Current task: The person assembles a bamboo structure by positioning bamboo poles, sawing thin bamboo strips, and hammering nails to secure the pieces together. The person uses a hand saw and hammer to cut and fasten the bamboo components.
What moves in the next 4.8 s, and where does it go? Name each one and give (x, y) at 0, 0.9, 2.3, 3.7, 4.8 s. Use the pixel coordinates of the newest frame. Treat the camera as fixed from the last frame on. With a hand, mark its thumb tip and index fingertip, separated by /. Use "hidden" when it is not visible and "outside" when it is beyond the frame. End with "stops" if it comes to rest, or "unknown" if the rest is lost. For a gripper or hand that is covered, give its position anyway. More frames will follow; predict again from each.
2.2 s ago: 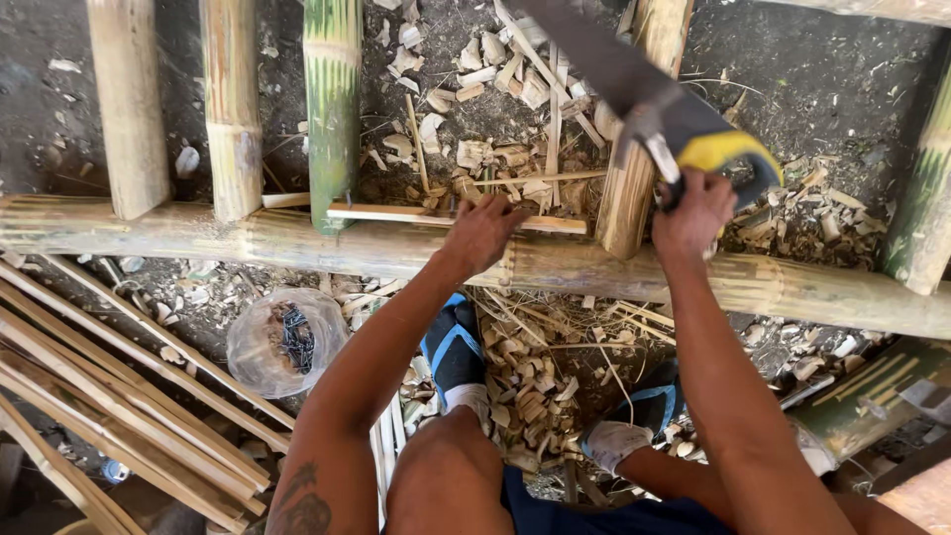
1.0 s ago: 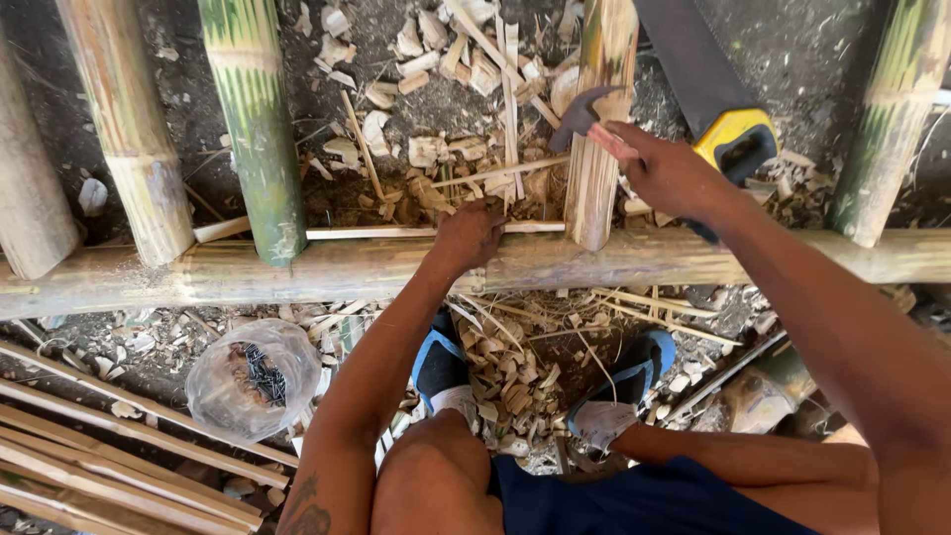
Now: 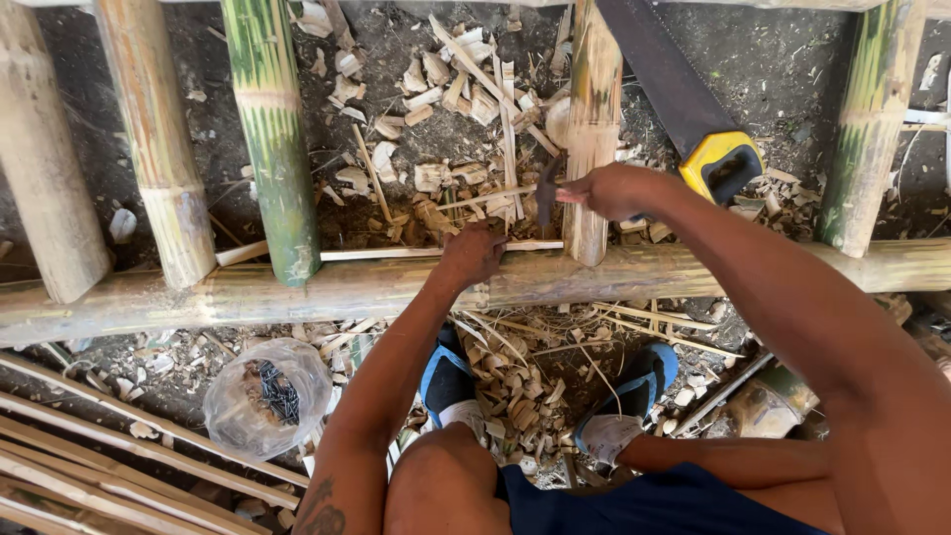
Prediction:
claw hammer with red and black handle: (576, 193) (612, 88) (581, 219) (395, 135) (404, 109)
left hand: (496, 254)/(499, 252) (494, 252)/(499, 249) (499, 248)/(502, 247) (453, 315)/(422, 241) (452, 316)/(424, 245)
right hand: (571, 174)/(560, 167) (584, 135)/(582, 132) (592, 207)/(580, 195) (401, 155)/(394, 148) (395, 153)/(391, 147)

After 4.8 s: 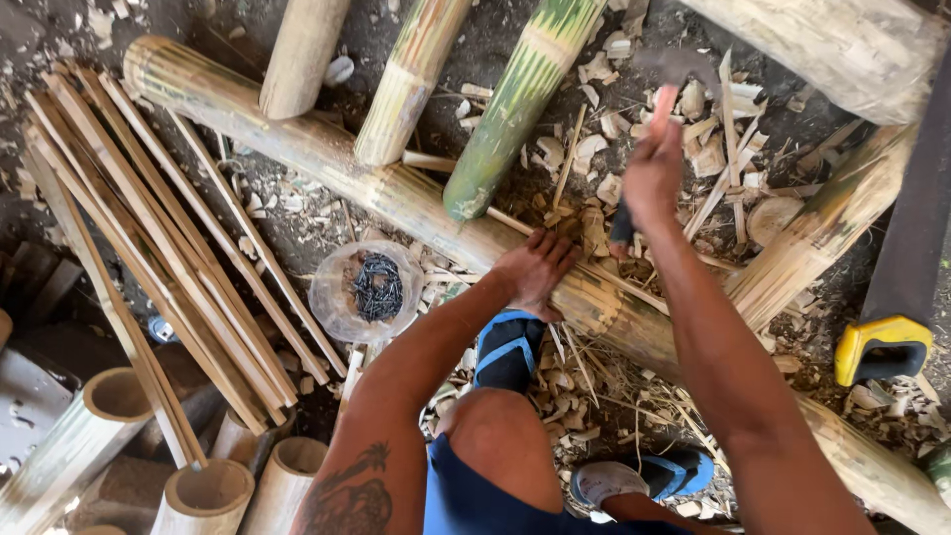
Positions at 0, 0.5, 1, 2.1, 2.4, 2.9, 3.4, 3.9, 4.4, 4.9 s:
claw hammer with red and black handle: (654, 131) (573, 188) (593, 185) (706, 205) (684, 217) (662, 228) (683, 197) (636, 253) (644, 355) (648, 389)
left hand: (562, 328)/(574, 252) (562, 328)/(578, 249) (559, 328)/(574, 250) (552, 323)/(558, 236) (554, 322)/(556, 237) (552, 321)/(557, 236) (551, 319)/(555, 235) (551, 321)/(554, 237) (554, 319)/(553, 240) (423, 354)/(417, 351)
right hand: (616, 163)/(614, 155) (584, 193)/(577, 184) (587, 182)/(578, 169) (698, 221)/(695, 218) (680, 224)/(675, 216) (689, 210)/(683, 220) (678, 213)/(672, 209) (646, 246)/(645, 240) (647, 369)/(640, 356) (530, 370)/(526, 351)

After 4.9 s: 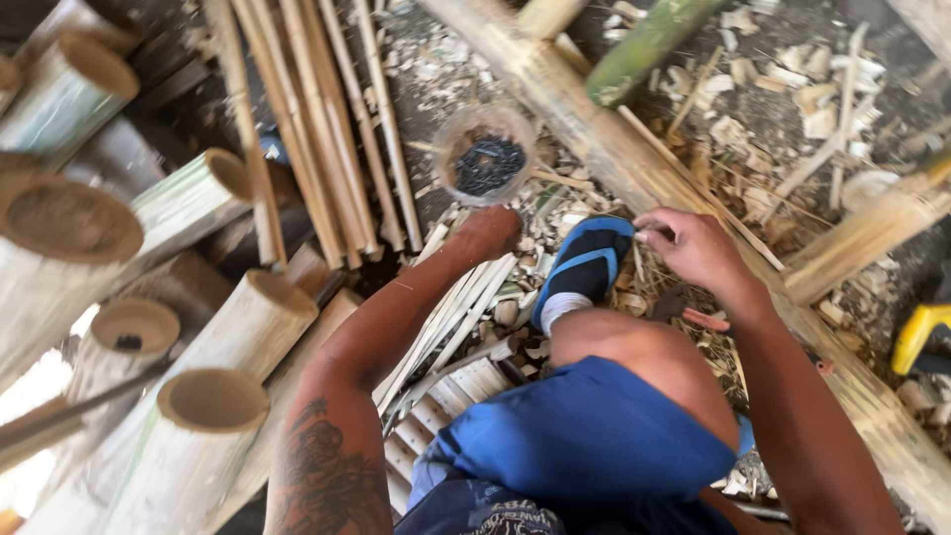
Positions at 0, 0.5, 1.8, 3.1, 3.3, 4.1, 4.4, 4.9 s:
hand saw with yellow and black handle: (924, 334) (924, 334) (924, 334) (924, 334) (924, 334) (924, 334) (918, 289) outside
long thin bamboo strip: hidden (454, 296) (841, 193) (910, 78) (883, 131) (932, 156) (939, 149) outside
left hand: (515, 235)/(507, 234) (496, 245)/(487, 235) (909, 145)/(894, 130) (926, 135)/outside (875, 140)/(905, 137) outside outside outside
right hand: (645, 241)/(643, 225) (612, 234)/(605, 221) (840, 194)/(824, 209) (885, 217)/(873, 211) outside outside outside outside

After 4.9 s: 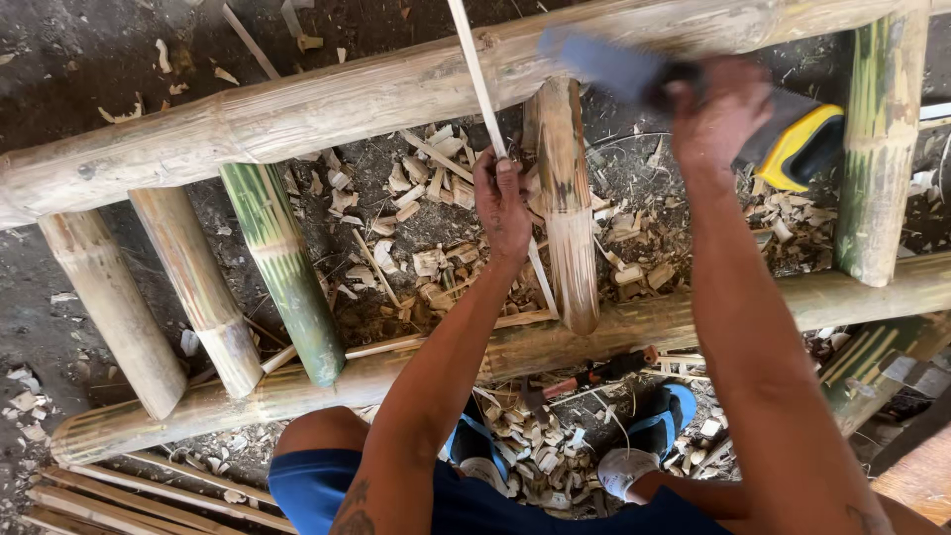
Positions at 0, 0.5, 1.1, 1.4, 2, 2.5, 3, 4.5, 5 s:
long thin bamboo strip: (501, 156) (537, 136) (540, 137) (539, 134) (524, 139) (501, 50) (511, 140) (534, 147) (533, 146)
left hand: (509, 160)/(505, 141) (539, 133)/(529, 123) (551, 140)/(524, 130) (547, 135)/(520, 120) (506, 213)/(548, 212) (509, 68)/(509, 16) (509, 127)/(505, 111) (536, 133)/(522, 115) (538, 133)/(522, 112)
right hand: (667, 81)/(696, 63) (572, 130)/(583, 126) (574, 121)/(583, 113) (574, 120)/(583, 111) (579, 121)/(586, 111) (578, 122)/(594, 108) (584, 129)/(618, 116) (580, 124)/(610, 118) (578, 118)/(603, 109)

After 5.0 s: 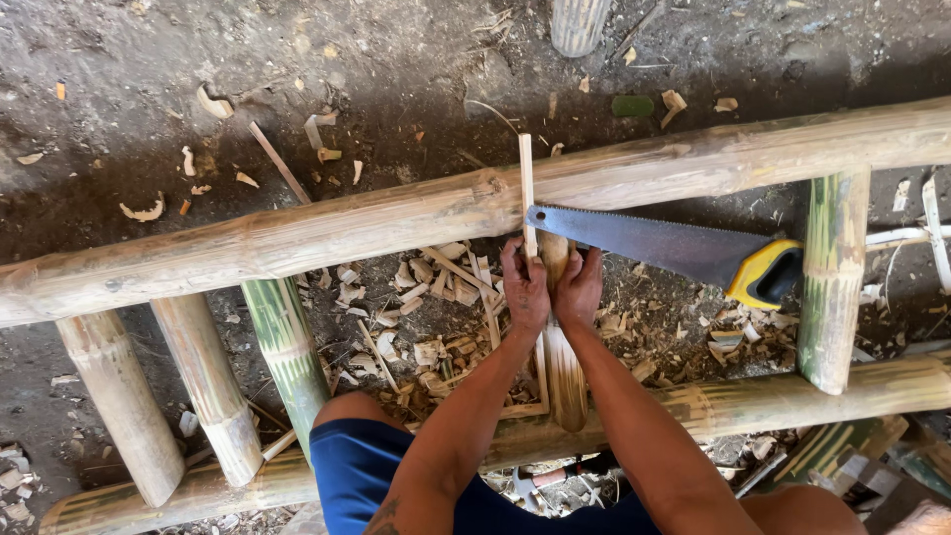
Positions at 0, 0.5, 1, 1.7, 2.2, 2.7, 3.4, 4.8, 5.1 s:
hand saw with yellow and black handle: (681, 250) (681, 250) (665, 223) (312, 520) (278, 521) (293, 526) (306, 502) (288, 511) (244, 508)
long thin bamboo strip: (533, 270) (518, 278) (370, 384) outside (261, 529) (267, 525) (278, 506) (275, 501) (277, 496)
left hand: (539, 260)/(525, 239) (529, 263)/(513, 238) (383, 380)/(371, 360) (250, 520)/(244, 510) (266, 510)/(255, 491) (269, 503)/(258, 486) (270, 493)/(267, 472) stops
right hand: (575, 251)/(596, 237) (664, 283)/(695, 273) (723, 311)/(756, 301) outside outside outside outside/(403, 534) outside outside/(345, 525)

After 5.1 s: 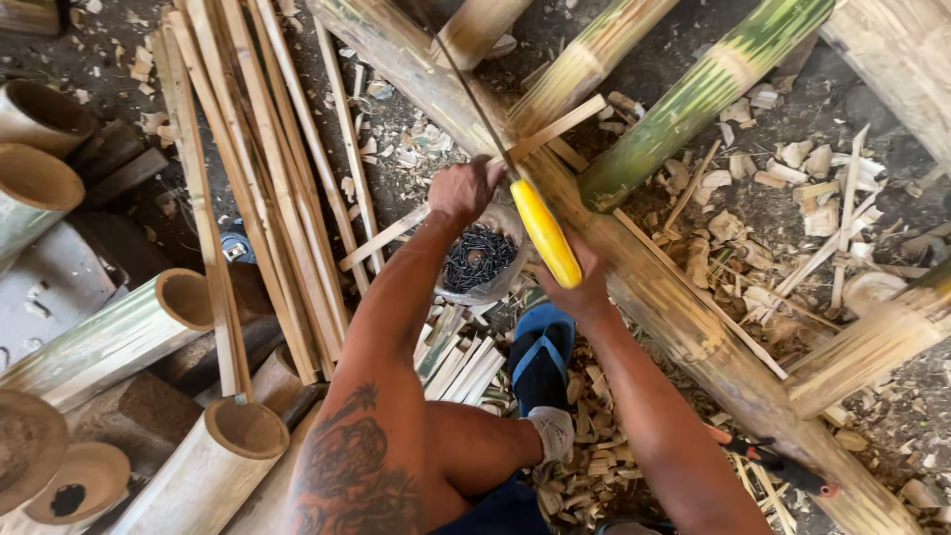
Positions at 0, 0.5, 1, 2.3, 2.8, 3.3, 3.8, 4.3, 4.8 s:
hand saw with yellow and black handle: (498, 146) (509, 153) (564, 249) (552, 228) (542, 159) (527, 193) (544, 221) (561, 242) (596, 194)
long thin bamboo strip: (473, 183) (474, 179) (470, 185) (481, 189) (442, 209) (445, 210) (454, 208) (457, 210) (419, 116)
left hand: (503, 166)/(484, 162) (507, 169)/(487, 163) (500, 161)/(476, 159) (514, 178)/(490, 168) (503, 177)/(493, 167) (501, 166)/(497, 163) (511, 168)/(504, 176) (513, 169)/(510, 188) (423, 76)/(435, 105)
right hand: (546, 275)/(555, 259) (560, 300)/(569, 283) (624, 383)/(629, 377) (597, 344)/(602, 333) (575, 271)/(577, 260) (571, 290)/(579, 284) (602, 344)/(607, 336) (609, 356)/(614, 340) (639, 332)/(640, 320)

